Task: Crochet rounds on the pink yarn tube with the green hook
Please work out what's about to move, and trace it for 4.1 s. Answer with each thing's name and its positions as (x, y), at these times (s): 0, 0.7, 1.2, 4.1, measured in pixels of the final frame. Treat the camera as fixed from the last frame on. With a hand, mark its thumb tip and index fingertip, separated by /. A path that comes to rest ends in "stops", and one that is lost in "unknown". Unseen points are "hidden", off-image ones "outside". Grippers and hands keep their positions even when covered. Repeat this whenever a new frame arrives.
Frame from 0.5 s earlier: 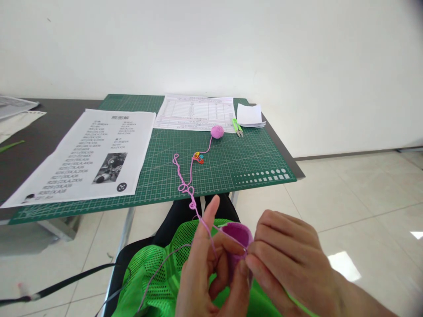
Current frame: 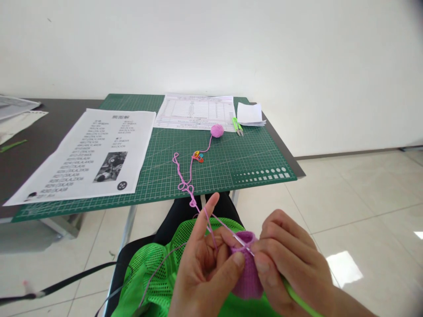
pink crocheted tube: (246, 267) (252, 283) (252, 290) (251, 294)
green crochet hook: (281, 282) hidden hidden (327, 279)
left hand: (241, 246)/(215, 198) (241, 258)/(220, 200) (244, 261)/(226, 202) (242, 261)/(186, 187)

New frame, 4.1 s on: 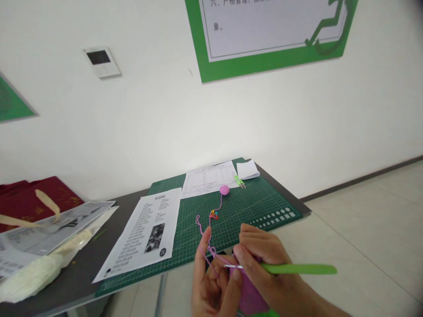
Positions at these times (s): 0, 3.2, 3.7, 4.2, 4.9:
pink crocheted tube: (250, 294) (254, 288) (257, 298) (252, 281) (252, 290)
green crochet hook: (281, 269) (266, 282) (266, 282) (267, 288) (269, 295)
left hand: (237, 266)/(207, 231) (245, 278)/(220, 231) (250, 291)/(233, 237) (253, 284)/(224, 237) (244, 279)/(225, 236)
right hand: (236, 242)/(256, 272) (255, 276)/(250, 281) (257, 268)/(260, 295) (253, 282)/(263, 300) (260, 281)/(275, 312)

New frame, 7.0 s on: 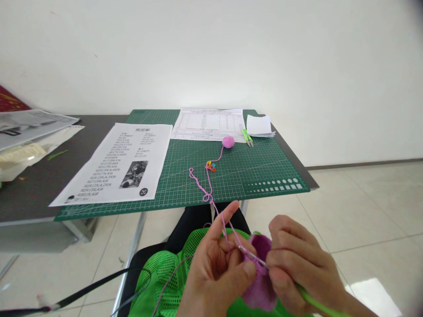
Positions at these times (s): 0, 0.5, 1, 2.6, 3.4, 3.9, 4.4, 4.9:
pink crocheted tube: (260, 275) (275, 287) (265, 273) (273, 284) (249, 246) (271, 277) (277, 270) (269, 273)
green crochet hook: (294, 285) (339, 292) (306, 283) (299, 301) (280, 268) (290, 276) (304, 287) (302, 283)
left hand: (258, 257)/(237, 204) (267, 279)/(250, 210) (268, 272)/(240, 203) (276, 286)/(248, 209) (252, 239)/(218, 195) (264, 262)/(234, 199) (270, 271)/(241, 202) (268, 262)/(235, 201)
right hand: (275, 262)/(272, 281) (304, 251)/(320, 294) (277, 251)/(286, 284) (302, 297)/(287, 298) (266, 253)/(261, 263) unknown

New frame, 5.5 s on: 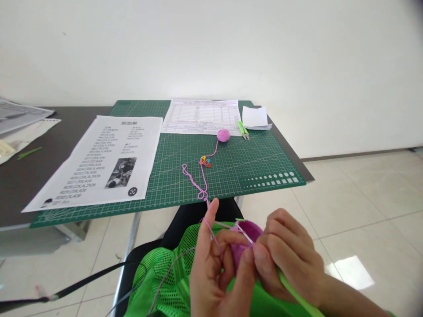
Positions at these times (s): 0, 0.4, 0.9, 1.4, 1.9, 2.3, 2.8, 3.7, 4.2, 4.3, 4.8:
pink crocheted tube: (246, 247) (261, 272) (271, 288) (276, 284) (276, 285) (279, 286) (280, 289) (246, 241) (261, 270) (266, 281) (274, 284)
green crochet hook: (278, 273) (296, 283) (343, 294) (329, 288) (320, 294) (312, 298) (303, 297) (292, 296) (297, 295) (298, 294) (314, 311)
left hand: (247, 245)/(215, 205) (258, 259)/(239, 206) (267, 272)/(250, 213) (276, 280)/(251, 208) (285, 282)/(227, 193) (275, 287)/(230, 198) (275, 283)/(241, 199) (250, 251)/(225, 203) (256, 254)/(226, 196) (261, 262)/(229, 197) (264, 268)/(236, 202)
right hand: (258, 240)/(263, 273) (278, 263)/(275, 280) (304, 273)/(319, 308) (291, 253)/(301, 291) unknown

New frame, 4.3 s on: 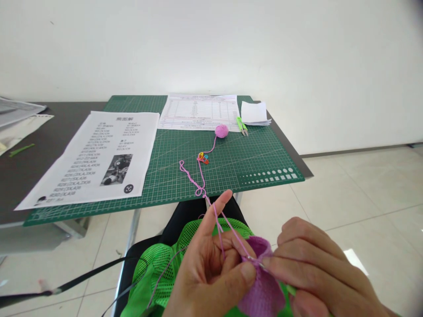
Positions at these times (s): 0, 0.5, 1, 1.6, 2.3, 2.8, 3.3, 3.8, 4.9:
pink crocheted tube: (262, 278) (270, 281) (272, 286) (250, 241) (271, 288) (266, 290) (268, 292) (267, 298) outside
green crochet hook: (294, 292) (311, 310) (312, 292) (284, 275) (344, 298) (339, 297) (326, 310) outside outside
left hand: (257, 259)/(226, 194) (260, 266)/(233, 199) (265, 269)/(236, 201) (255, 243)/(222, 199) (266, 276)/(245, 207) (267, 287)/(236, 203) (269, 286)/(218, 193) (269, 294)/(221, 198) outside/(247, 213)
right hand: (298, 303)/(270, 279) (320, 312)/(295, 315) (278, 254)/(280, 289) (264, 238)/(266, 266) (304, 259)/(326, 303) (294, 260)/(307, 296) (295, 279)/(299, 309) (277, 300)/(264, 288) unknown

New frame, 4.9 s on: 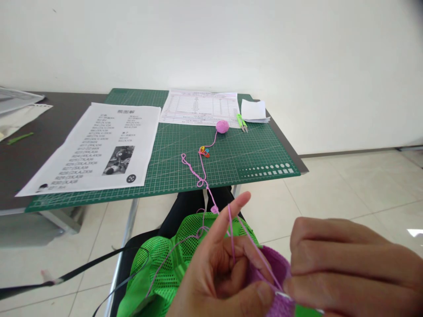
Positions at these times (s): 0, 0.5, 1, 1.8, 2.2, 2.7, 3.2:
pink crocheted tube: (272, 284) (238, 235) (258, 269) (269, 280) (260, 261) (258, 256) (275, 281)
green crochet hook: (311, 308) (278, 272) (292, 282) (307, 287) (296, 275) (293, 275) (346, 294)
left hand: (276, 282)/(247, 198) (248, 239)/(208, 190) (255, 255)/(224, 189) (269, 280)/(240, 199) (265, 247)/(229, 193) (260, 251)/(233, 191) (268, 281)/(248, 200)
right hand: outside/(292, 302) (248, 238)/(257, 262) (280, 281)/(264, 268) (274, 264)/(271, 272) (267, 234)/(283, 276) (278, 266)/(273, 267) (324, 265)/(329, 303)

